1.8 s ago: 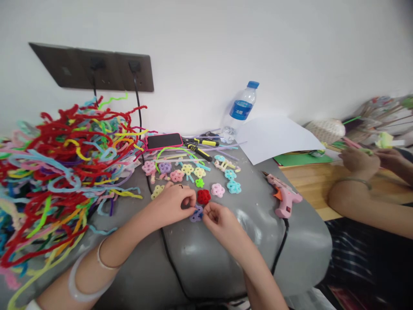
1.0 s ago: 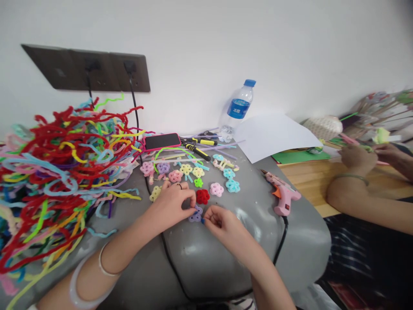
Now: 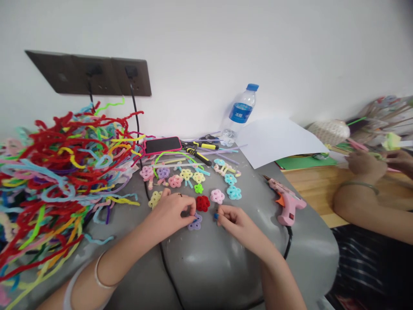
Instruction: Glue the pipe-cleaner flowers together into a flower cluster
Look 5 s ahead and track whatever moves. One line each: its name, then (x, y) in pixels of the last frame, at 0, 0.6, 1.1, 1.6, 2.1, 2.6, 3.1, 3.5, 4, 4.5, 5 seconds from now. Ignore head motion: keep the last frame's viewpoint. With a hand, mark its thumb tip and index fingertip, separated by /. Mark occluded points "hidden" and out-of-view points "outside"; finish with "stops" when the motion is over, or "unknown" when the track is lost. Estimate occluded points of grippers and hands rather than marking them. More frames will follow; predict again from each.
purple pipe-cleaner flower: (195, 221) (196, 221) (196, 222) (196, 221) (197, 221) (189, 207) (188, 207) (188, 207) (188, 206) (184, 200) (183, 193)
left hand: (192, 215)/(191, 217) (192, 214)/(191, 218) (193, 214)/(190, 218) (192, 214)/(191, 218) (188, 215)/(191, 219) (180, 202)/(182, 204) (179, 200)/(177, 202) (180, 204)/(179, 205) (182, 203)/(179, 205) (176, 197)/(176, 199) (176, 192)/(176, 194)

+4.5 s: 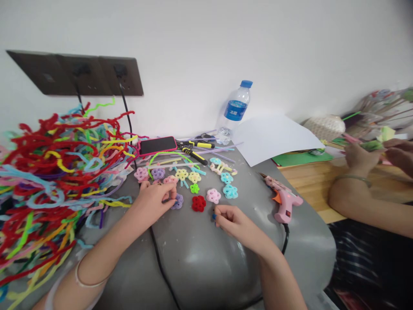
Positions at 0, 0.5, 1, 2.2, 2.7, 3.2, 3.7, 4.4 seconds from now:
purple pipe-cleaner flower: (177, 201) (177, 195) stops
pale yellow pipe-cleaner flower: (151, 198) (151, 198) (151, 198) (176, 204) (184, 203) (188, 205) (190, 206) (190, 218)
pale yellow pipe-cleaner flower: (148, 205) (148, 205) (148, 205) (176, 214) (212, 215) (216, 213) (209, 222) (215, 217)
left hand: (171, 198)/(171, 201) (171, 193)/(171, 195) (157, 184)/(154, 186) (178, 201)/(172, 203) (191, 193)/(184, 192) (194, 208)/(191, 196) (195, 209)/(190, 202) (192, 215)/(191, 216)
right hand: (213, 220)/(224, 224) (213, 221)/(224, 224) (213, 221)/(223, 224) (180, 234)/(181, 229) (209, 215)/(203, 226) (215, 214)/(212, 228) (212, 217)/(217, 234) (223, 211)/(225, 213)

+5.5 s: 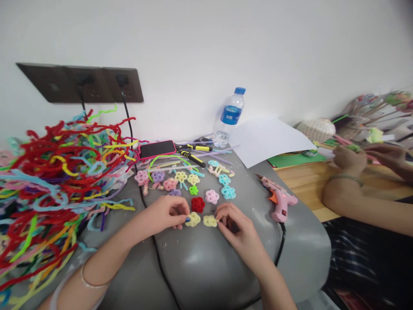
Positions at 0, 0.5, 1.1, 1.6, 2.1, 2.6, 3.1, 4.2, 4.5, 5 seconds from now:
pink hot glue gun: (279, 195) (279, 195) (279, 200) (278, 203) (238, 220) (229, 229) stops
left hand: (188, 219)/(186, 219) (184, 219)/(182, 223) (183, 219)/(181, 221) (182, 217)/(181, 221) (182, 213)/(181, 218) stops
right hand: (218, 219)/(217, 223) (234, 209)/(237, 213) unknown

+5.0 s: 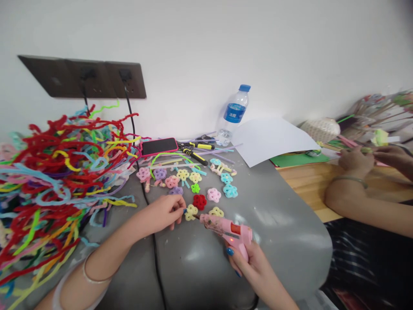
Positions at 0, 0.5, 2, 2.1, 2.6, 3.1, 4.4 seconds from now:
pale yellow pipe-cleaner flower: (191, 213) (191, 213) (191, 214) (191, 214) (194, 214) (201, 204) (203, 208)
pale yellow pipe-cleaner flower: (216, 212) (216, 212) (216, 212) (216, 212) (217, 216) (227, 217) (216, 214)
pink hot glue gun: (230, 229) (230, 231) (279, 194) stops
left hand: (184, 210)/(183, 215) (184, 210)/(183, 215) (187, 211)/(183, 216) (186, 211)/(183, 216) (186, 212)/(185, 216) (191, 202)/(190, 206) (193, 207)/(194, 210)
right hand: (227, 245)/(234, 264) (229, 246)/(223, 254) (278, 210)/(285, 207) (272, 211)/(277, 204) (218, 217)/(222, 218) (233, 221)/(233, 231) (218, 215)/(220, 217)

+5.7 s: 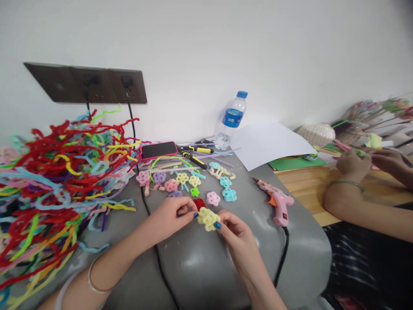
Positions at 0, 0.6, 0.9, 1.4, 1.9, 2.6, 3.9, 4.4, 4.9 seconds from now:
pale yellow pipe-cleaner flower: (204, 215) (205, 217) (204, 224) (199, 227) (198, 228) stops
pale yellow pipe-cleaner flower: (210, 220) (207, 220) (205, 227) (199, 230) (198, 230) stops
left hand: (194, 213)/(194, 216) (195, 216)/(197, 220) (192, 222)/(195, 226) (190, 223)/(190, 227) (189, 222)/(191, 226) (189, 222)/(191, 226) (189, 223)/(189, 226) (189, 218)/(187, 224) (189, 219)/(186, 225)
right hand: (216, 219)/(215, 225) (211, 219)/(212, 224) (220, 223)/(224, 225) (207, 229)/(203, 233) (205, 226)/(202, 231) (201, 225)/(199, 232) stops

